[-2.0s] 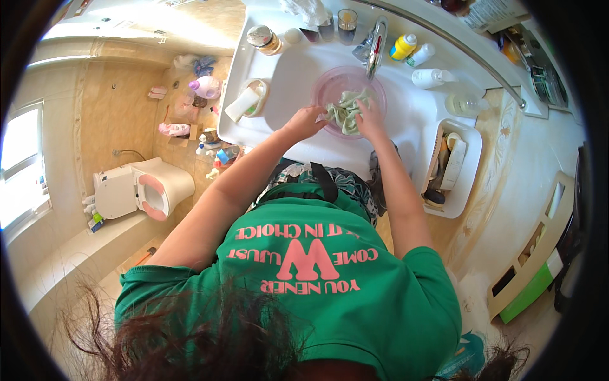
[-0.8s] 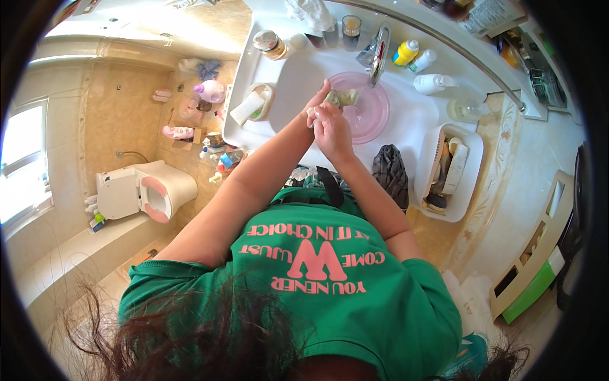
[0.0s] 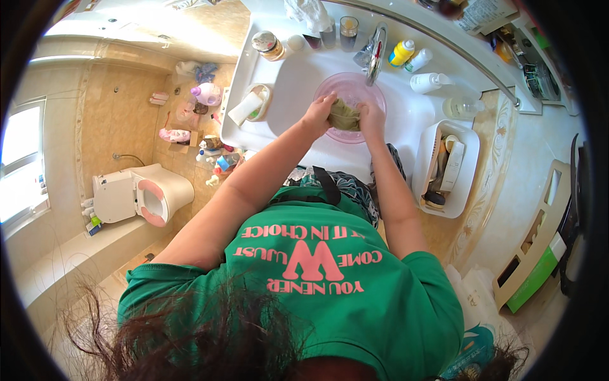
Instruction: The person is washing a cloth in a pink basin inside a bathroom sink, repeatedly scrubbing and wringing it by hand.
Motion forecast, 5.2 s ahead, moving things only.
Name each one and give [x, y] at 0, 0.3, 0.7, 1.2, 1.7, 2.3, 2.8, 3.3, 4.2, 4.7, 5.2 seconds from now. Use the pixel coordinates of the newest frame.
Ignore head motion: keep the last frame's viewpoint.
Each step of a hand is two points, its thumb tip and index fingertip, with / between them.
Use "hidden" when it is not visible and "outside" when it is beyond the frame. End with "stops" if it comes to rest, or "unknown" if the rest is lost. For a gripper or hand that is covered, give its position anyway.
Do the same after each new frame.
light green cloth: [344, 115] [347, 115] [338, 117] [326, 109] [324, 105] [345, 111] [338, 119] [335, 108] [343, 118] [339, 112] [326, 110]
left hand: [334, 93]/[340, 98] [334, 109]/[332, 109] [324, 110]/[327, 114] [323, 88]/[339, 96] [321, 91]/[337, 95] [329, 90]/[333, 93] [321, 107]/[325, 110] [322, 85]/[328, 101] [335, 98]/[342, 105] [329, 107]/[328, 112] [328, 90]/[340, 100]
right hand: [365, 107]/[360, 108] [363, 115]/[359, 109] [357, 125]/[352, 122] [338, 105]/[329, 103] [303, 105]/[315, 102] [368, 101]/[374, 103] [351, 131]/[350, 120] [339, 102]/[336, 106] [355, 93]/[357, 99] [353, 128]/[350, 121] [334, 104]/[327, 103]

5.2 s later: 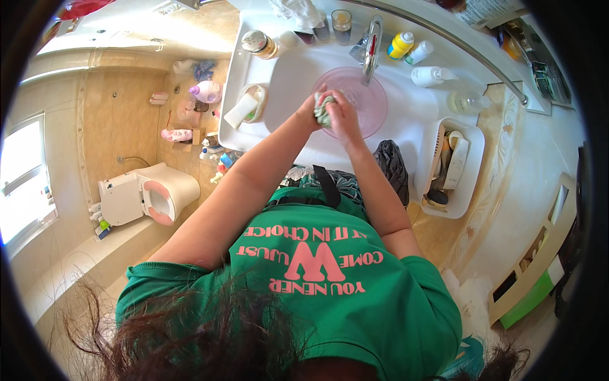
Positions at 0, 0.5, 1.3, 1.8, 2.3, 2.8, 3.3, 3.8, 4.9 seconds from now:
light green cloth: [323, 109] [326, 102] [344, 106] [326, 109] [327, 103] [347, 111] [342, 106] [319, 110] [338, 108]
left hand: [326, 87]/[338, 96] [324, 88]/[339, 95] [334, 100]/[337, 106] [321, 83]/[343, 93] [325, 84]/[343, 90] [335, 90]/[339, 96] [329, 101]/[331, 105] [320, 84]/[338, 90] [325, 95]/[325, 101]
right hand: [329, 104]/[322, 103] [313, 94]/[322, 98] [354, 123]/[353, 118] [335, 102]/[329, 99] [314, 98]/[323, 102] [363, 95]/[371, 98] [352, 125]/[353, 116] [313, 106]/[322, 111] [356, 105]/[361, 102]

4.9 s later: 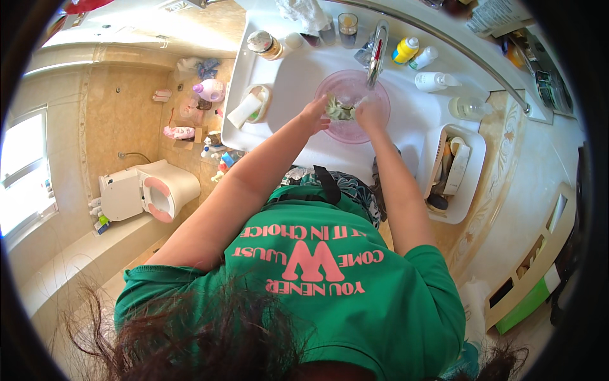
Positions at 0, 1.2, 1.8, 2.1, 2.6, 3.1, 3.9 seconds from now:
left hand: [328, 97]/[328, 103] [324, 89]/[341, 92] [329, 94]/[335, 101] [329, 106]/[331, 111] [328, 96]/[337, 104] [325, 89]/[338, 94] [334, 100]/[334, 102]
right hand: [358, 108]/[364, 106] [313, 100]/[319, 110] [367, 92]/[368, 100] [350, 130]/[356, 120] [348, 102]/[346, 101] [309, 102]/[321, 109] [354, 118]/[356, 114]

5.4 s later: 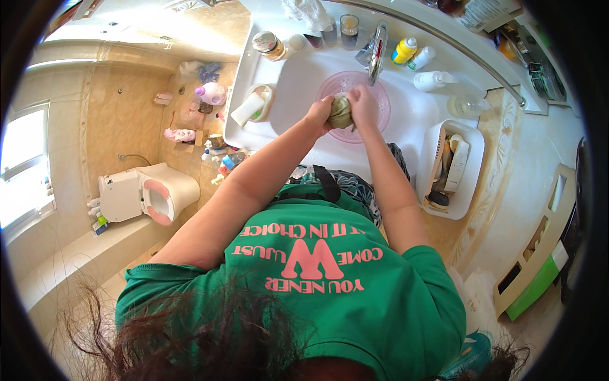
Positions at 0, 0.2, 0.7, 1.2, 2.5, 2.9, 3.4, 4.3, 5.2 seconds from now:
light green cloth: [341, 111] [349, 109] [341, 116] [321, 102] [339, 113] [311, 105] [320, 103] [351, 109] [352, 115]
left hand: [332, 95]/[342, 99] [339, 97]/[341, 100] [329, 104]/[331, 107] [326, 87]/[339, 92] [324, 100]/[325, 106] [324, 84]/[339, 89] [331, 87]/[345, 88] [326, 89]/[325, 86] [324, 107]/[325, 109]
right hand: [350, 91]/[356, 95] [364, 100]/[369, 104] [347, 117]/[353, 117] [305, 110]/[323, 113] [347, 120]/[352, 120] [310, 104]/[328, 106] [324, 89]/[334, 87] [365, 102]/[370, 104] [356, 129]/[353, 121]

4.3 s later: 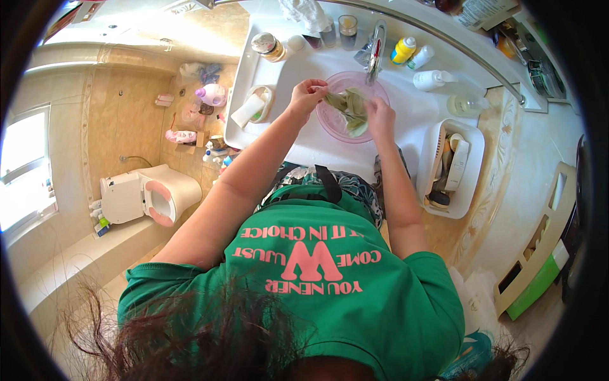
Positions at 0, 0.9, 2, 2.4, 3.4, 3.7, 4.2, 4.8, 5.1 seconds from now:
light green cloth: [351, 109] [353, 115] [336, 102] [345, 113] [354, 116] [327, 106] [324, 103] [345, 109] [340, 107]
left hand: [326, 89]/[325, 86] [325, 107]/[326, 109] [326, 86]/[343, 97] [337, 89]/[346, 97] [327, 104]/[330, 108] [325, 85]/[346, 99] [325, 90]/[337, 96] [337, 97]/[336, 101] [327, 106]/[330, 109]
right hand: [365, 102]/[370, 104] [357, 129]/[354, 121] [321, 97]/[328, 101] [360, 96]/[365, 100] [360, 114]/[356, 112] [337, 111]/[329, 109] [321, 105]/[320, 103] [359, 112]/[357, 104] [351, 134]/[348, 127]

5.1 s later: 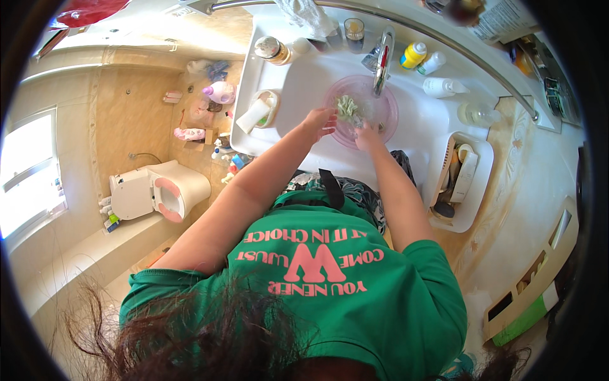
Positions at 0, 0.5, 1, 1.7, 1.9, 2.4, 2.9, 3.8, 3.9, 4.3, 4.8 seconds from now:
light green cloth: [348, 110] [350, 114] [332, 109] [349, 120] [352, 114] [350, 117] [324, 111] [346, 120] [350, 118] [352, 115] [338, 110]
left hand: [334, 111]/[337, 113] [333, 105]/[337, 112] [329, 84]/[345, 95] [340, 101]/[346, 105] [343, 107]/[343, 110] [336, 113]/[338, 116] [327, 85]/[344, 102] [337, 102]/[345, 107] [337, 102]/[342, 107] [335, 111]/[336, 115] [329, 95]/[340, 107]
right hand: [359, 137]/[356, 130] [356, 116]/[356, 113] [310, 123]/[321, 123] [359, 101]/[364, 103] [362, 116]/[366, 111] [356, 126]/[360, 124] [317, 120]/[331, 122] [352, 96]/[360, 102] [361, 99]/[369, 105] [354, 139]/[355, 128] [339, 108]/[342, 114]

